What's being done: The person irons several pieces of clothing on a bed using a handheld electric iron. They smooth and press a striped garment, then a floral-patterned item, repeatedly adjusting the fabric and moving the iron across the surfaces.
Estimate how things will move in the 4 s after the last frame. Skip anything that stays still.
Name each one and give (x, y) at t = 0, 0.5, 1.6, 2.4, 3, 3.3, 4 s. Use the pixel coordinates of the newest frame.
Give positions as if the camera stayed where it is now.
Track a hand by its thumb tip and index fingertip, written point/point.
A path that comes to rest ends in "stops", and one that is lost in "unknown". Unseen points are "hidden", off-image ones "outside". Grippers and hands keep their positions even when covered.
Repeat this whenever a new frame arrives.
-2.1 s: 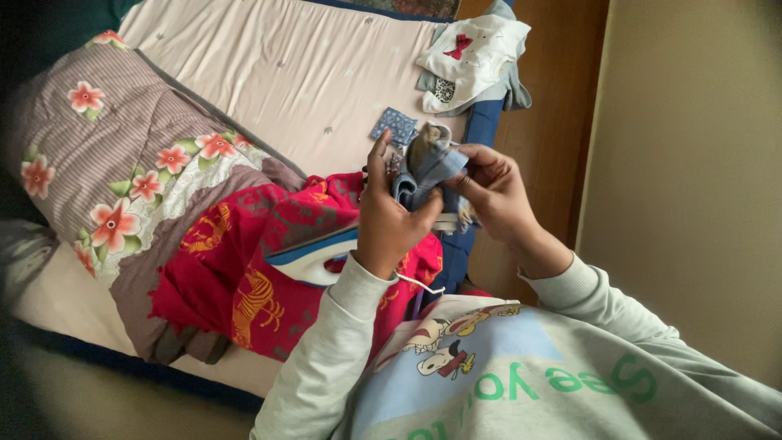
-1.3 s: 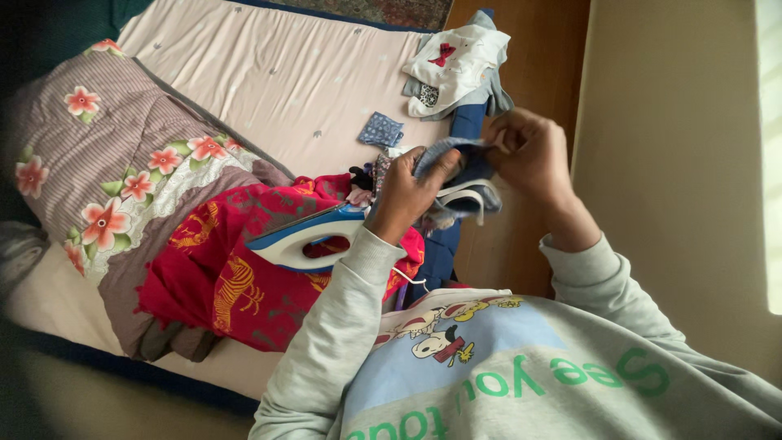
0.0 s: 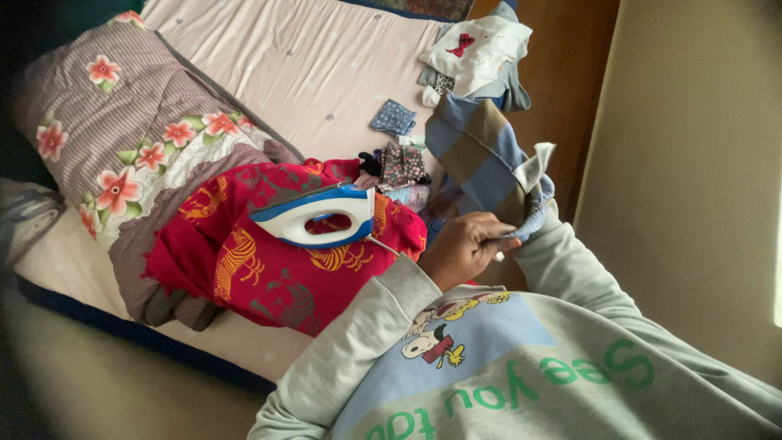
blue and brown striped baby pants: (484, 159) (484, 205) (484, 174) (461, 169) (475, 216) (459, 223) (327, 259)
left hand: (516, 244)/(515, 235) (458, 172)/(467, 186) (431, 161)/(430, 133) (518, 202)/(498, 198) (468, 208)/(474, 198) (323, 208)/(339, 203) (356, 338)/(318, 244)
right hand: (450, 172)/(443, 157) (442, 203)/(434, 177) (518, 140)/(505, 136) (438, 176)/(428, 169) (434, 201)/(426, 182) (524, 177)/(517, 146) (383, 286)/(356, 214)

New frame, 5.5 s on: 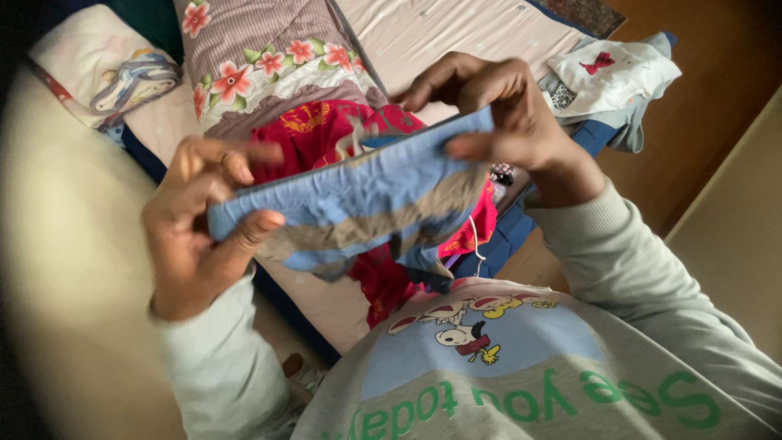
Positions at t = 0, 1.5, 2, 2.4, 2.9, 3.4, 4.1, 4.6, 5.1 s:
blue and brown striped baby pants: (367, 202) (388, 205) (411, 188) (420, 177) (436, 170) (426, 174) (423, 178) (439, 161) (461, 167)
blue and white electric iron: (385, 142) (449, 148) (531, 214) (555, 208) (551, 185) (521, 212) (580, 201) (544, 152) (466, 149)
left hand: (287, 222)/(235, 225) (380, 175)/(355, 149) (395, 138)/(385, 123) (393, 109)/(383, 103) (406, 135)/(372, 104) (384, 149)/(375, 141) (383, 137)/(369, 137) (411, 148)/(402, 129) (418, 160)/(407, 128)
right hand: (450, 157)/(468, 137) (451, 181)/(442, 161) (503, 233)/(505, 231) (541, 224)/(546, 217) (532, 191)/(537, 198) (508, 200)/(489, 202) (553, 205)/(561, 216) (534, 151)/(547, 160) (438, 124)/(447, 101)

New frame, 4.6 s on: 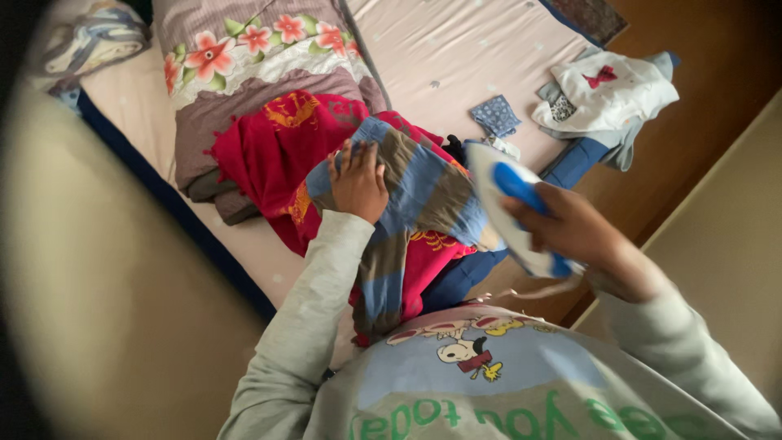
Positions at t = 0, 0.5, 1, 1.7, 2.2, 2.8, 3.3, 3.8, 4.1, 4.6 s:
blue and brown striped baby pants: (406, 202) (429, 212) (429, 212) (429, 212) (429, 212) (437, 202) (431, 204) (451, 234) (390, 207) (361, 170)
blue and white electric iron: (519, 210) (439, 179) (469, 188) (481, 185) (501, 199) (551, 179) (534, 209) (572, 135) (500, 77) (500, 92)
left hand: (380, 167)/(372, 143) (387, 178)/(379, 142) (395, 174)/(388, 141) (393, 173)/(386, 141) (397, 155)/(381, 132) (399, 141)/(369, 117) (386, 142)/(365, 128) (320, 204)/(298, 208) (281, 175)/(222, 186) (348, 256)/(347, 260)
right hand: (509, 206)/(521, 214) (412, 150)/(425, 122) (444, 163)/(438, 140) (450, 163)/(440, 144) (473, 176)/(461, 153) (547, 164)/(550, 174) (512, 236)/(505, 230) (554, 191)/(573, 177) (478, 128)/(480, 124) (469, 127)/(485, 131)

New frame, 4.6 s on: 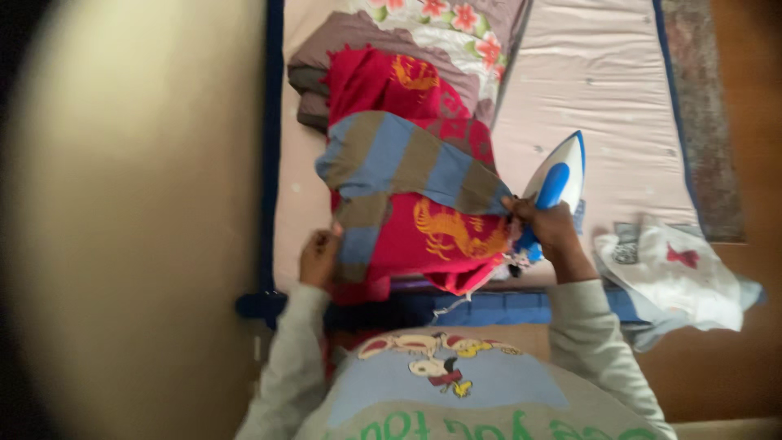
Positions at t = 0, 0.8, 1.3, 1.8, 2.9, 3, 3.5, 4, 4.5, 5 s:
blue and brown striped baby pants: (391, 165) (437, 133) (480, 134) (480, 135) (463, 135) (474, 135) (461, 141) (448, 157) (455, 151) (437, 144)
blue and white electric iron: (552, 193) (567, 132) (591, 132) (590, 110) (569, 111) (575, 121) (554, 129) (480, 132) (507, 136) (519, 129)
left hand: (337, 232)/(336, 237) (422, 216)/(382, 217) (577, 163)/(544, 152) (581, 164)/(566, 160) (572, 178)/(560, 156) (572, 176)/(565, 155) (572, 190)/(568, 178) (563, 195)/(561, 183) (560, 198)/(563, 187) (497, 161)/(468, 150)
right hand: (507, 202)/(518, 216) (548, 166)/(564, 165) (569, 154)/(580, 151) (562, 159)/(563, 143) (560, 146)/(556, 140) (571, 137)/(567, 137) (533, 116)/(535, 124) (456, 117)/(448, 94) (485, 116)/(469, 97) (498, 111)/(479, 92)

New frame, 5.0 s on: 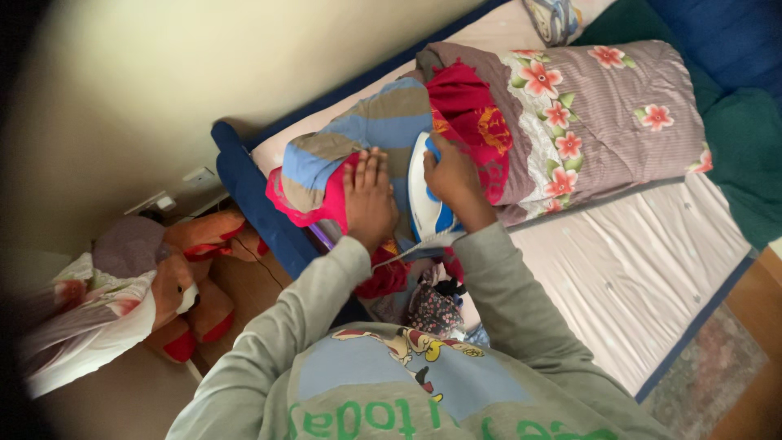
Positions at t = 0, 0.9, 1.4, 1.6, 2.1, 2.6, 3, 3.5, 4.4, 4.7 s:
blue and white electric iron: (430, 189) (421, 155) (425, 240) (416, 215) (418, 239) (416, 179) (417, 154) (416, 211) (433, 248) (422, 227)
left hand: (389, 188)/(378, 154) (387, 187)/(371, 151) (382, 189)/(369, 153) (381, 191)/(370, 154) (388, 189)/(374, 154) (387, 189)/(374, 155) (385, 190)/(376, 156) (381, 188)/(373, 155) (382, 189)/(377, 160) (400, 246)/(409, 240)
right hand: (426, 156)/(432, 134) (416, 114)/(424, 95) (418, 206)/(421, 178) (409, 181)/(413, 157) (413, 205)/(417, 181) (413, 138)/(421, 119) (413, 110)/(419, 96) (412, 172)/(414, 152) (428, 210)/(436, 185) (422, 220)/(437, 186)

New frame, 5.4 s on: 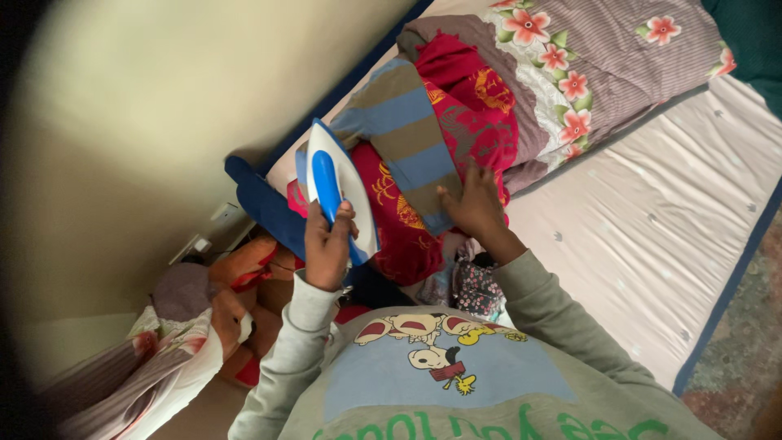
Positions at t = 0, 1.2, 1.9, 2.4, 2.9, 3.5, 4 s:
blue and brown striped baby pants: (393, 125) (406, 108) (405, 115) (401, 113) stops
blue and white electric iron: (336, 193) (305, 197) (321, 191) (343, 193) (339, 196) stops
left hand: (346, 208)/(345, 207) (317, 211)/(314, 215) (339, 206)/(332, 206) (398, 216)/(355, 203) (376, 210)/(349, 205) (368, 208)/(344, 207) (379, 211)/(346, 203)
right hand: (440, 189)/(473, 153) (373, 146)/(379, 146) (416, 207)/(423, 162) (418, 194)/(412, 192) (409, 192)/(403, 193) (397, 211)/(401, 200) (395, 211)/(402, 200)

